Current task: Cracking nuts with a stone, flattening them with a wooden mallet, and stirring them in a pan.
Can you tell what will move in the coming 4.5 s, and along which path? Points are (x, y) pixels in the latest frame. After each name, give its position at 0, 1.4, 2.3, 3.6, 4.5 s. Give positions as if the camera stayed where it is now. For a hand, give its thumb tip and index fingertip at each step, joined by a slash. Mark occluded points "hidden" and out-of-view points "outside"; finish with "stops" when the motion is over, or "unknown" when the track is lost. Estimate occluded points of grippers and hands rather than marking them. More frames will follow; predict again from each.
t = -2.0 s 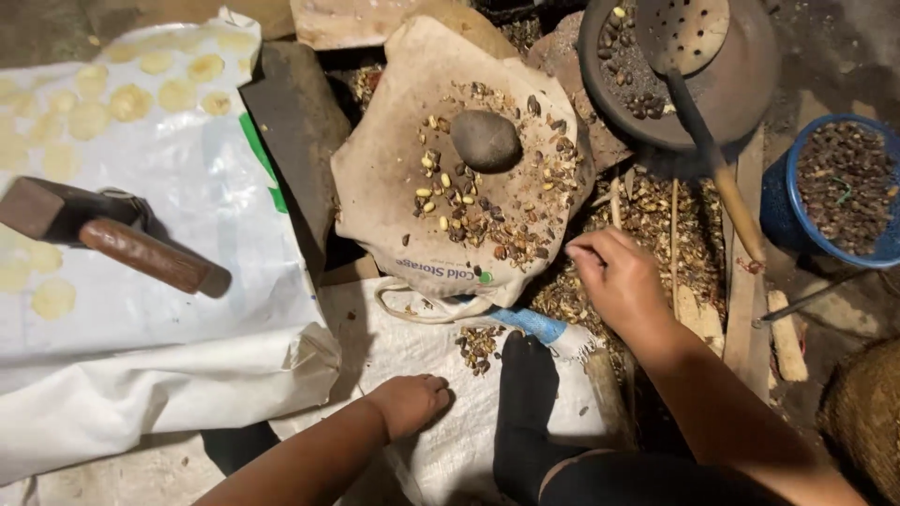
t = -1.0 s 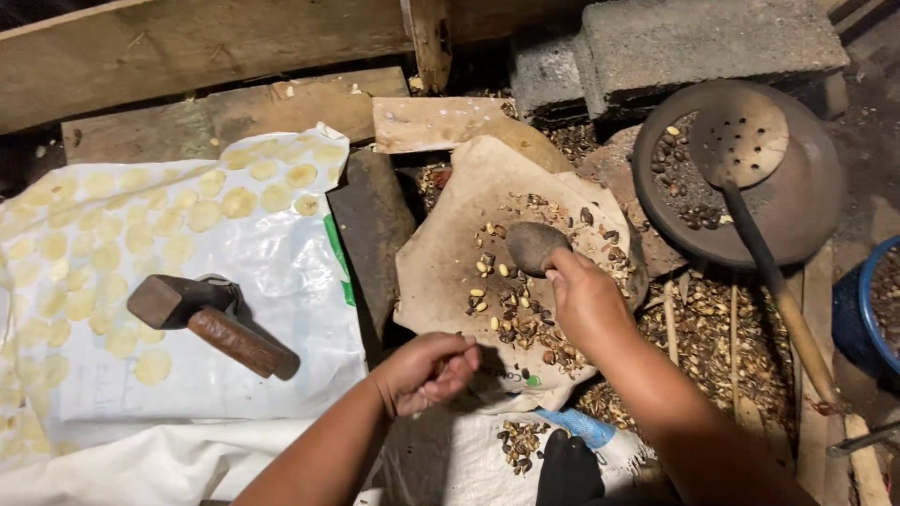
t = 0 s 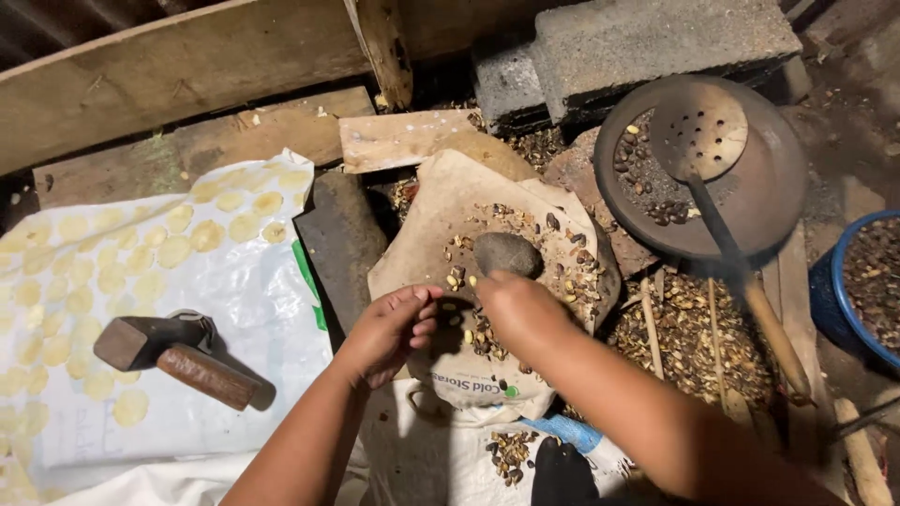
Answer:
wooden-handled mallet: (174, 357) (174, 357) (174, 357) (174, 357) (262, 258)
handful of pale shelled kernels: hidden (476, 309) (561, 296) outside hidden
left hand: (424, 292)/(443, 293) (421, 283)/(425, 276) (483, 311)/(486, 298) outside (214, 278)/(212, 265)
right hand: (489, 297)/(481, 284) (474, 317)/(466, 316) (551, 271)/(532, 280) (184, 395)/(223, 331) (253, 288)/(285, 284)

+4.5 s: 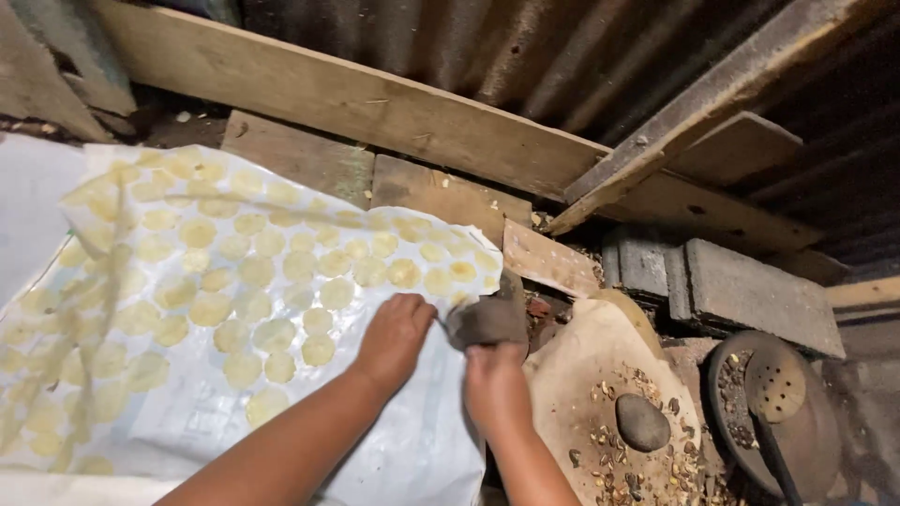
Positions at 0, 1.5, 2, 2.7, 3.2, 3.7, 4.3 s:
wooden-handled mallet: (488, 332) (477, 289) (464, 303) (451, 283) (431, 306) (451, 267) (417, 276)
left hand: (429, 325)/(432, 312) (385, 314)/(382, 307) (389, 309)/(388, 304) (388, 311)/(391, 298) (344, 315)/(348, 309) (378, 305)/(382, 282) (317, 317)/(322, 308)
right hand: (474, 355)/(492, 361) (463, 304)/(489, 308) (450, 324)/(480, 319) (437, 306)/(458, 311) (419, 330)/(447, 331) (429, 285)/(457, 292) (408, 299)/(434, 299)

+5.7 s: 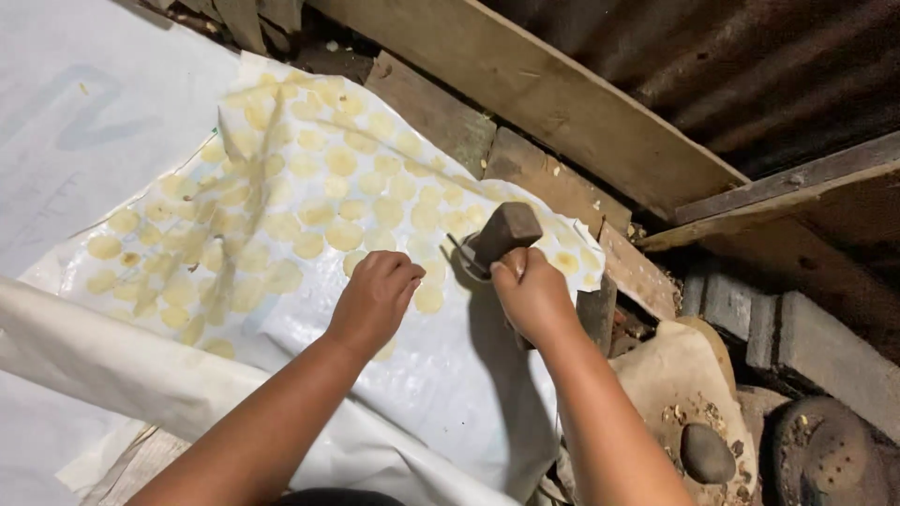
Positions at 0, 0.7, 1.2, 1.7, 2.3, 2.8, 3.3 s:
wooden-handled mallet: (506, 247) (492, 327) (476, 313) (572, 349) (530, 299) (530, 284) (541, 279)
left hand: (417, 282)/(421, 277) (428, 305)/(443, 278) (392, 296)/(401, 282) (482, 316)/(499, 299) (410, 262)/(390, 225) (401, 253)/(369, 213) (401, 256)/(375, 207)
right hand: (495, 269)/(517, 274) (483, 360)/(499, 366) (466, 344)/(493, 326) (560, 378)/(568, 369) (517, 322)/(537, 326) (514, 309)/(538, 321) (525, 305)/(549, 309)

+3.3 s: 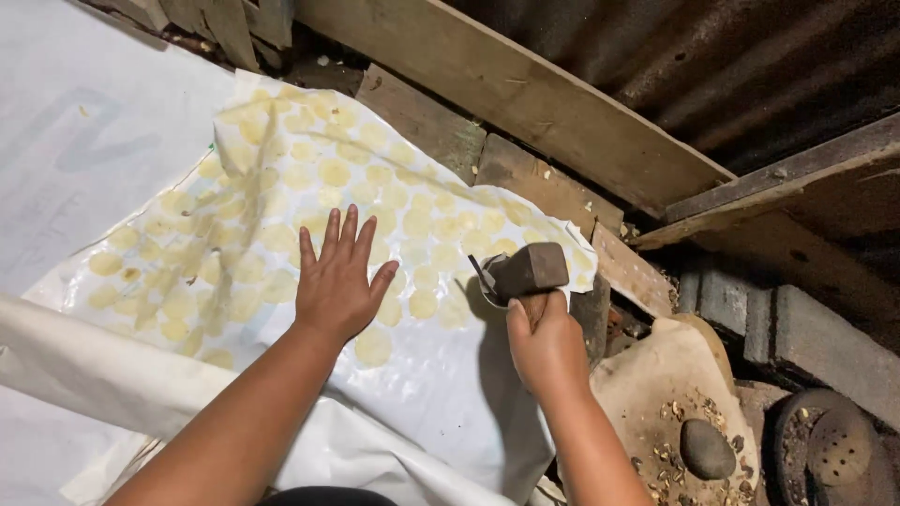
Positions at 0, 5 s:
wooden-handled mallet: (530, 282) (572, 355)
long-handled perforated skimmer: (832, 475) outside
right hand: (516, 308)/(540, 312) outside

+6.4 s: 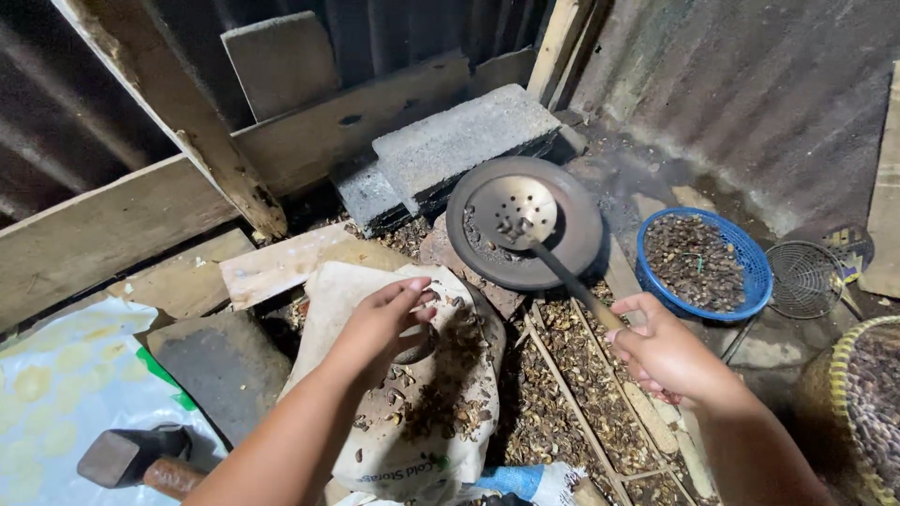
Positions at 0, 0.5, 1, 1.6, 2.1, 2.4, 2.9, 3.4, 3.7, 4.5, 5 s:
oval grey stone: (413, 342) hidden hidden (386, 342) (460, 354) (401, 373) (397, 358) (390, 352) (389, 368) (358, 364) (362, 374)
scoop of dark roasted nuts: (513, 226) (515, 223) (427, 266) hidden hidden hidden hidden hidden hidden hidden hidden
left hand: (413, 284)/(431, 282) (431, 257)/(453, 264) (396, 248)/(428, 241) (300, 390)/(316, 381) (402, 374)/(393, 368) (390, 381)/(388, 365) (383, 376)/(374, 369) (365, 380)/(359, 373) (375, 373)/(364, 371) (359, 386)/(347, 372) (351, 388)/(346, 380)
right hand: (617, 339)/(611, 313) (627, 331)/(622, 313) (659, 365)/(647, 322) (383, 368)/(367, 338) (442, 363)/(455, 332) (406, 389)/(387, 361) (397, 371)/(390, 347) (380, 363)/(377, 332) (387, 376)/(379, 346) (362, 382)/(350, 358) (364, 391)/(353, 362)

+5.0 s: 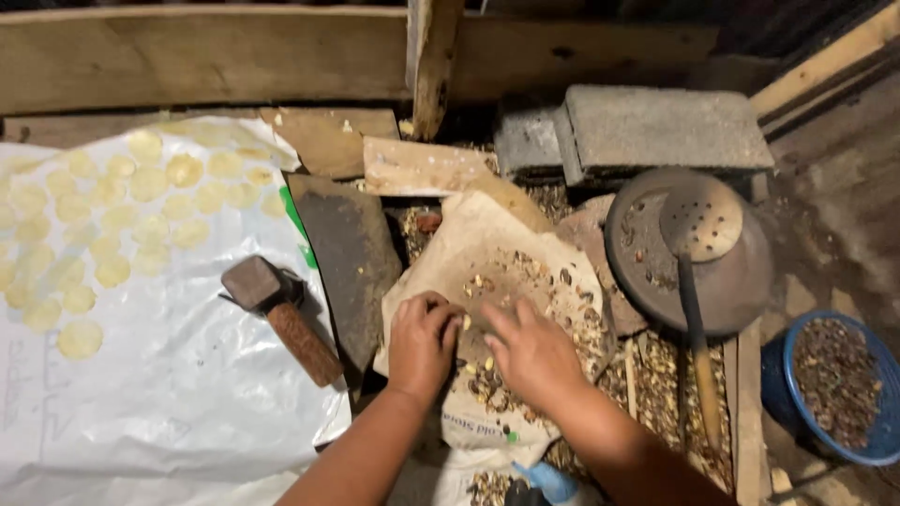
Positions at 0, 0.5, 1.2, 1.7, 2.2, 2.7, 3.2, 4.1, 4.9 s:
oval grey stone: (492, 323) (487, 314) (473, 305) (497, 316) (484, 302) (466, 325) (470, 309) (554, 323) (525, 298)
left hand: (462, 326)/(460, 316) (447, 332)/(451, 315) (440, 334)/(445, 316) (464, 324)/(456, 319) (442, 346)/(449, 334) (433, 326)/(430, 298) (449, 337)/(446, 323) (497, 324)/(491, 317) (497, 358)/(481, 301)
right hand: (490, 341)/(486, 307) (484, 324)/(485, 286) (473, 322)/(471, 286) (496, 342)/(487, 297) (482, 318)/(473, 278) (463, 339)/(452, 305) (472, 320)/(461, 280) (552, 345)/(547, 305) (536, 316)/(523, 272)

